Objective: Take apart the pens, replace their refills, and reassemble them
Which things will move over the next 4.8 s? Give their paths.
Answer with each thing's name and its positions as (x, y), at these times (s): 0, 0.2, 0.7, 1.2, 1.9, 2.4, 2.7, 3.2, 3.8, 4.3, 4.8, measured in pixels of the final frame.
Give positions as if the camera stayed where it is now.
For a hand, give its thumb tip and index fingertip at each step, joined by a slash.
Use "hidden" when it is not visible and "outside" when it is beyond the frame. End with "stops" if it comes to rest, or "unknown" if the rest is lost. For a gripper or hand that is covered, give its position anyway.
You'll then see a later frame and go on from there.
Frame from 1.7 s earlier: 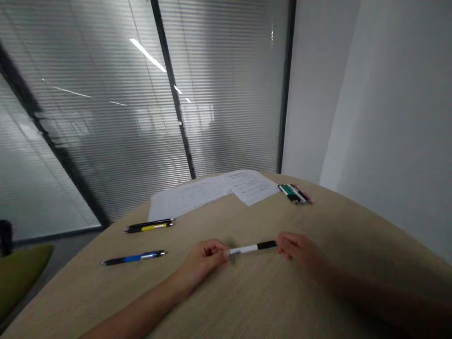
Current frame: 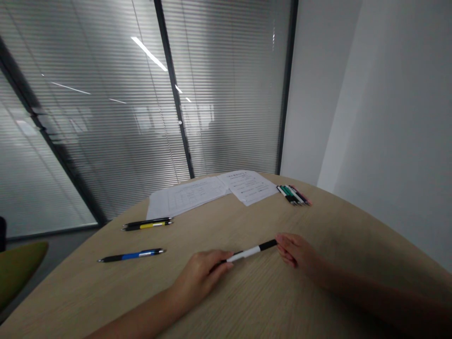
white pen barrel: (247, 252) (244, 251) (243, 249) (243, 246) stops
left hand: (231, 265)/(235, 264) (229, 251)/(220, 276) (229, 245)/(227, 266) (230, 246)/(225, 264) (230, 247)/(227, 267) (228, 247)/(230, 256) (227, 241)/(225, 262) stops
right hand: (274, 235)/(285, 253) (274, 239)/(283, 257) (271, 241)/(275, 252) (273, 235)/(280, 258) (278, 233)/(281, 254) (274, 235)/(279, 252) (272, 239)/(273, 244) (273, 238)/(278, 255) (274, 238)/(274, 250) (271, 241)/(276, 249) (272, 237)/(273, 247)

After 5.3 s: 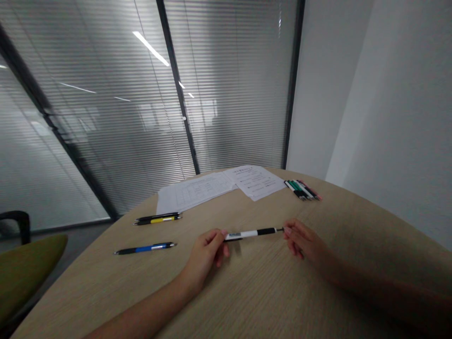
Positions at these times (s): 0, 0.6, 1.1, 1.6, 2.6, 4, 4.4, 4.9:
white pen barrel: (245, 234) (234, 227) (238, 229) (265, 263) stops
black rubber pen grip: (266, 231) (254, 224) (258, 226) (287, 263) (286, 260) stops
thin black ink refill: (280, 230) (278, 221) (281, 213) (275, 219) (264, 240) (264, 242) (263, 238) (236, 223)
metal pen tip cone: (285, 229) (293, 220) (297, 216) (292, 219) (284, 230) (283, 232) (285, 226) (289, 221)
left hand: (228, 231)/(227, 248) (217, 225)/(218, 243) (222, 228)/(224, 242) (247, 267)/(253, 266) (242, 252)/(242, 255) (243, 254)/(243, 260) (238, 250)/(239, 257) (216, 225)/(217, 231)
right hand: (283, 229)/(284, 238) (293, 221)/(292, 228) (297, 215)/(296, 225) (292, 219)/(292, 228) (283, 230)/(285, 237) (281, 231)/(285, 239) (286, 226)/(287, 236) (290, 220)/(290, 230)

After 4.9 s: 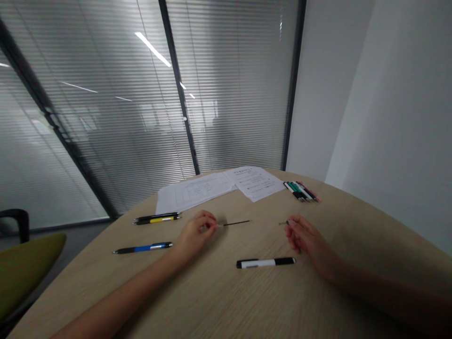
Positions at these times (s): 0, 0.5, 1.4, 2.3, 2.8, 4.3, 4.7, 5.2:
white pen barrel: (263, 263) (263, 263) (263, 263) (263, 263) (263, 263) (259, 245) (255, 239) (236, 219)
black rubber pen grip: (284, 261) (284, 261) (284, 261) (284, 261) (284, 261) (283, 243) (283, 241) (285, 235)
metal pen tip cone: (287, 222) (284, 227) (273, 271) (287, 225) (288, 228) hidden hidden hidden
small metal spring: (282, 223) (278, 229) hidden hidden hidden hidden hidden (246, 254)
left hand: (215, 225)/(216, 232) (211, 230)/(213, 231) (261, 280)/(267, 279) (227, 244)/(227, 247) (228, 243)/(228, 243) (237, 248)/(235, 252) (231, 236)/(230, 243) (218, 220)/(210, 232)
right hand: (288, 222)/(288, 232) (284, 228)/(284, 235) (278, 273)/(273, 270) (291, 226)/(284, 229) (293, 227)/(284, 230) (283, 246)/(277, 247) (283, 244)/(277, 243) (286, 238)/(280, 230)

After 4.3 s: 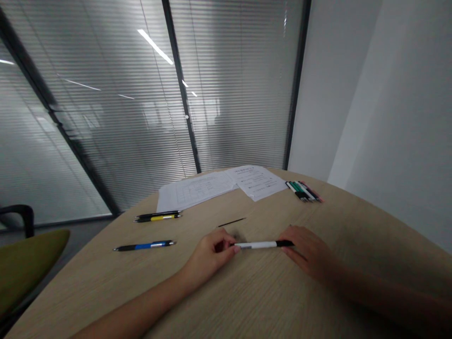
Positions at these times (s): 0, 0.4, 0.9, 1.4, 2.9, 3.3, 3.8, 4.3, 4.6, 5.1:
white pen barrel: (260, 245) (256, 238) (237, 218) (241, 222) (242, 224) (239, 221) stops
black rubber pen grip: (285, 243) (285, 241) (287, 235) (284, 250) (287, 280) stops
small metal spring: hidden hidden (247, 254) (247, 254) (280, 278) (277, 272) (280, 234) (284, 231) stops
left hand: (238, 248)/(236, 252) (232, 235)/(230, 242) (219, 219)/(211, 231) (222, 222)/(217, 232) (222, 223)/(218, 233) (221, 221)/(213, 234) stops
right hand: (285, 246)/(278, 247) (285, 244)/(278, 243) (288, 238)/(282, 230) (286, 253)/(278, 253) (286, 264)/(281, 268) (284, 264)/(284, 272) (287, 234)/(290, 240) (282, 230)/(287, 233) (293, 231)/(293, 237) (286, 275)/(285, 281)

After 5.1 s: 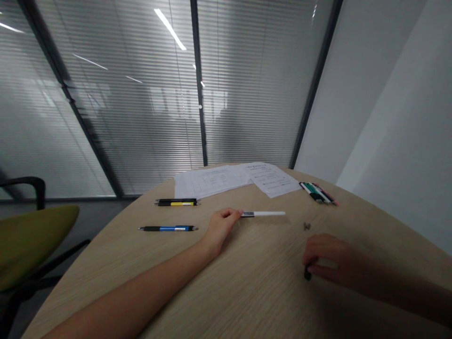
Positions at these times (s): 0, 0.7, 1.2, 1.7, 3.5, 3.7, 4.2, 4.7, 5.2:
white pen barrel: (261, 214) (261, 212) (257, 207) (251, 203) (266, 245) (278, 263) (279, 256) (253, 215) (254, 223)
black rubber pen grip: (308, 271) (296, 222) (296, 218) stops
thin black ink refill: (251, 214) (251, 214) (251, 214) (244, 217) (273, 219) stops
left hand: (242, 211)/(239, 223) (242, 210)/(238, 222) (238, 206)/(233, 221) (233, 203)/(231, 218) (252, 220)/(245, 236) (261, 224)/(254, 242) (259, 214)/(252, 238) (236, 197)/(231, 214) (236, 206)/(236, 221)
right hand: (309, 266)/(307, 272) (299, 216)/(296, 219) (293, 212)/(288, 213) (256, 213)/(250, 217) (287, 254)/(280, 269) (286, 272)/(285, 292) (295, 301)/(282, 303) (291, 235)/(286, 235) (295, 240)/(283, 230)

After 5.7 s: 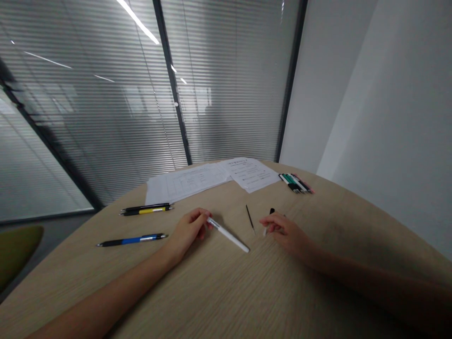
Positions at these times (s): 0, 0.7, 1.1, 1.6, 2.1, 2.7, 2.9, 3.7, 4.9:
white pen barrel: (227, 234) (237, 235) (237, 238) (235, 229) (235, 226) (235, 228) (237, 231) (239, 235) (220, 205)
left hand: (210, 214)/(213, 219) (218, 234)/(220, 236) (220, 243)/(226, 232) (220, 234)/(223, 231) (218, 232)/(221, 228) (218, 232)/(221, 229) (219, 235)/(222, 233) (224, 242)/(226, 239) (212, 223)/(215, 222)
right hand: (273, 235)/(261, 226) (274, 235)/(260, 228) (274, 234)/(261, 227) (267, 232)/(264, 231) (268, 229)/(265, 228) (269, 229)/(265, 228) (269, 230)/(263, 230) (269, 232)/(264, 228) (257, 237)/(249, 241)

